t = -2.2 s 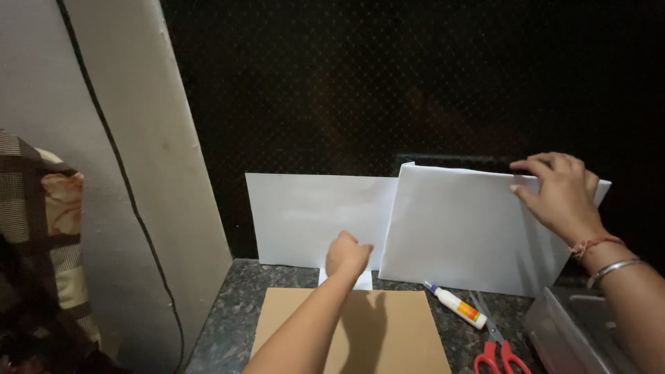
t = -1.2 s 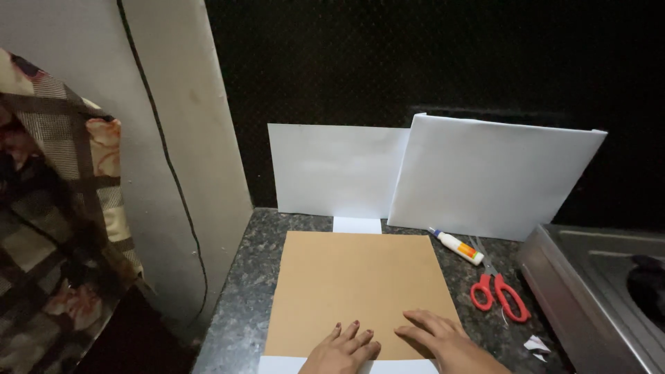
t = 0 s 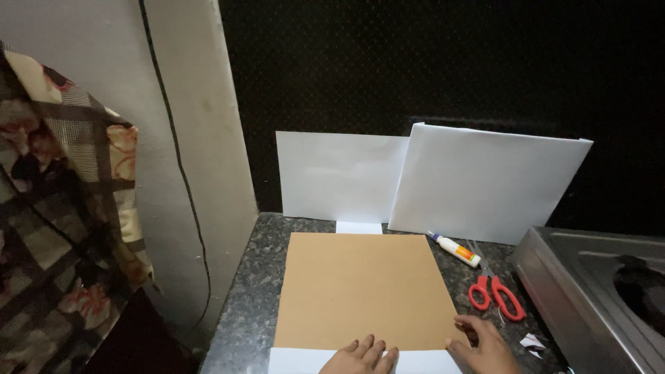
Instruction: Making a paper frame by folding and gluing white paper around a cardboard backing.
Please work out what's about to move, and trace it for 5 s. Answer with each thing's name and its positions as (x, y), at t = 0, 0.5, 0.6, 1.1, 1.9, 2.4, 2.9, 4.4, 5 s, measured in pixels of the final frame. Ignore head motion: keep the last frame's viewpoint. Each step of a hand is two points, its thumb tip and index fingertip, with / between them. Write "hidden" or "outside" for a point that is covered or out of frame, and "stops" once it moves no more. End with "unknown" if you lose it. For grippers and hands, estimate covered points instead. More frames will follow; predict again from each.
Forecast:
brown cardboard sheet: (364, 295) (364, 293) (366, 292) (399, 271) (386, 316) (396, 326) (397, 328) (394, 294) (389, 312)
folded white paper strip: (364, 363) (365, 359) (368, 355) (405, 221) (367, 280) (358, 303) (358, 300) (337, 242) (351, 268)
left hand: (385, 364)/(388, 347) (383, 358)/(382, 342) (383, 354)/(382, 336) (398, 235)/(410, 229) (380, 292)/(385, 283) (387, 326)/(379, 308) (386, 314)/(376, 304) (365, 234)/(361, 229) (392, 258)/(382, 254)
right hand: (448, 339)/(456, 317) (454, 317)/(453, 320) (457, 312)/(456, 307) (571, 240)/(495, 224) (444, 289)/(449, 275) (436, 306)/(436, 292) (433, 305)/(447, 281) (479, 254)/(471, 263) (440, 288)/(442, 293)

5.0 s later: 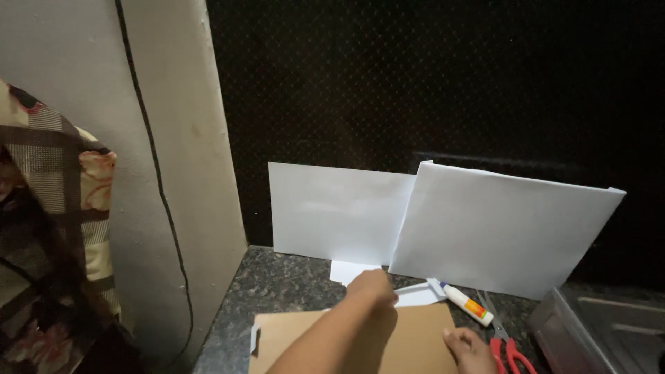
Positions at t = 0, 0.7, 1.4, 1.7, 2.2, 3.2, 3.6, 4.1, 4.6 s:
brown cardboard sheet: (390, 353) (330, 365) (327, 364) (329, 363) (334, 366) outside outside outside outside
folded white paper strip: (348, 310) (331, 341) (348, 337) (370, 334) (360, 336) (336, 316) (307, 310) (329, 334) (334, 333)
left hand: (394, 301)/(383, 294) (400, 322)/(394, 317) (418, 318)/(429, 316) (432, 328)/(430, 323) (437, 326)/(435, 321) (311, 334)/(314, 325) (265, 332)/(265, 328) (297, 337)/(301, 322) (326, 335)/(326, 325)
right hand: (447, 332)/(448, 338) (422, 359)/(423, 356) (425, 363)/(428, 352) (431, 360)/(435, 351) (448, 360)/(466, 347) (436, 334)/(440, 323) (436, 333)/(437, 323) (431, 336)/(437, 323) (426, 349)/(446, 325)

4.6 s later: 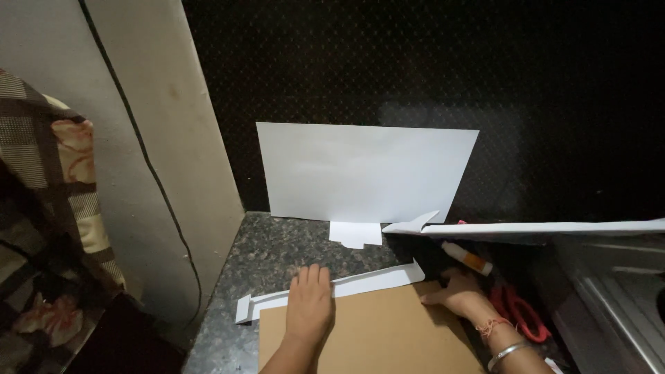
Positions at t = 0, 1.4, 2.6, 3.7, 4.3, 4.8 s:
brown cardboard sheet: (372, 341) (376, 330) (369, 331) (353, 348) stops
folded white paper strip: (335, 288) (382, 278) (365, 279) (358, 284) stops
board wrapped in white paper: (540, 230) (540, 230) (540, 230) (517, 227) (501, 183) (498, 181)
left hand: (326, 290)/(326, 281) (372, 274)/(384, 268) (319, 288)/(326, 281) (338, 297)/(321, 287) stops
right hand: (424, 298)/(443, 275) (437, 285)/(445, 276) (438, 278)/(453, 275) (434, 249)/(458, 230) (521, 171)/(552, 134) (555, 138)/(539, 128)

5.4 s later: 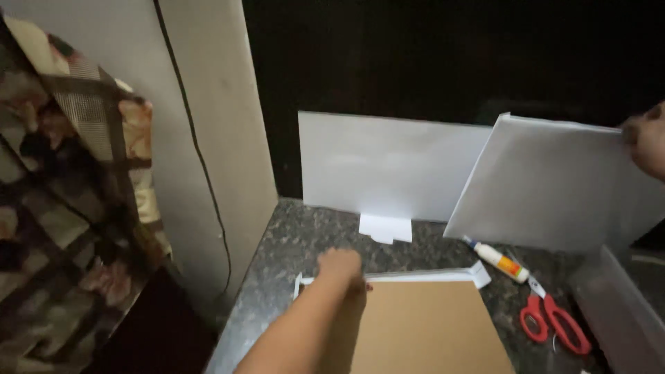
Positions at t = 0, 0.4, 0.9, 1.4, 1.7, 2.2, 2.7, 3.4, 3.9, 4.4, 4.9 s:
white glue bottle with blue cap: (499, 261) (499, 261) (499, 261) (499, 261) (499, 261) (508, 259) (487, 239) (431, 294) (435, 292) (447, 291) (446, 290)
left hand: (371, 291)/(352, 263) (374, 290)/(357, 265) (376, 289)/(356, 263) (373, 290)/(355, 264) (374, 290)/(356, 264) (379, 286)/(356, 258) (376, 284)/(359, 265) (402, 288)/(403, 279) (407, 285)/(399, 291) (420, 277)/(411, 289) (412, 270)/(411, 289)
right hand: (630, 137)/(626, 131) (625, 146)/(608, 129) (617, 130)/(613, 124) (553, 166)/(561, 164) (476, 236)/(483, 222) (481, 254)/(483, 238) (467, 227)/(465, 220) (414, 294)/(423, 280) (434, 301)/(441, 285) (446, 294)/(443, 289) (446, 295)/(447, 287)

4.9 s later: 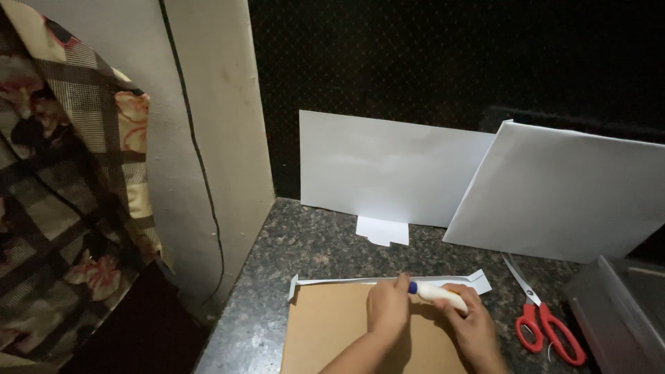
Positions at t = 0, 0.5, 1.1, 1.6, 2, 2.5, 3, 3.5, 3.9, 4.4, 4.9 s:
white glue bottle with blue cap: (439, 296) (434, 296) (437, 298) (433, 299) (432, 299) (434, 296) (434, 299) (431, 302) (429, 310) (443, 320) (425, 312)
left hand: (405, 275)/(403, 294) (394, 277)/(393, 290) (378, 271)/(388, 292) (386, 283)/(397, 291) (389, 283)/(397, 286) (397, 280)/(400, 285) (399, 278)/(400, 290) (403, 277)/(404, 284) (403, 278)/(398, 292) (410, 286)/(404, 288) (400, 286)/(395, 289)
right hand: (438, 301)/(439, 293) (432, 307)/(439, 291) (437, 308)/(441, 293) (434, 309)/(437, 295) (431, 310)/(434, 295) (431, 306)/(435, 290) (432, 305)/(435, 292) (421, 302)/(421, 293) (414, 319)/(417, 284) (426, 300)/(420, 305) (408, 307)/(412, 284)

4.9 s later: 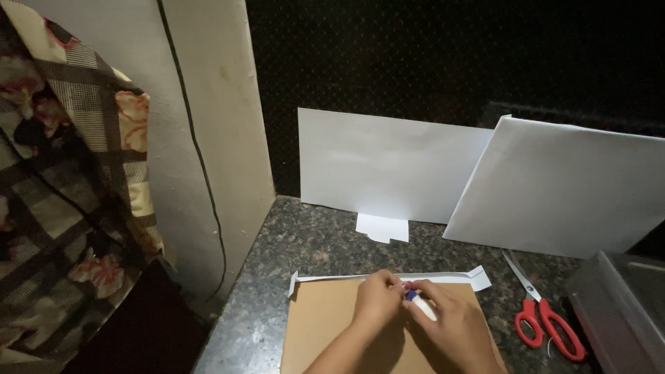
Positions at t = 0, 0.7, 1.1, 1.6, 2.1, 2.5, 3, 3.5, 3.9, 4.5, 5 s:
white glue bottle with blue cap: (425, 309) (428, 308) (429, 307) (427, 298) (431, 305) (428, 307) (428, 308) (431, 326) (431, 335) (433, 338) (428, 320)
left hand: (401, 283)/(395, 286) (413, 285)/(407, 291) (416, 285)/(410, 292) (395, 273)/(388, 287) (403, 267)/(396, 272) (403, 272)/(397, 281) (405, 272)/(399, 284) (410, 284)/(407, 288) (409, 286)/(416, 285) (416, 302)/(410, 293) (408, 284)/(399, 304)
right hand: (407, 304)/(412, 280) (402, 318)/(420, 275) (405, 320)/(418, 260) (426, 315)/(431, 289) (440, 296)/(419, 307) (428, 298)/(422, 306) (419, 298)/(421, 315) (422, 305)/(422, 318) (423, 296)/(409, 309) (420, 299)/(413, 323) (411, 312)/(411, 302)

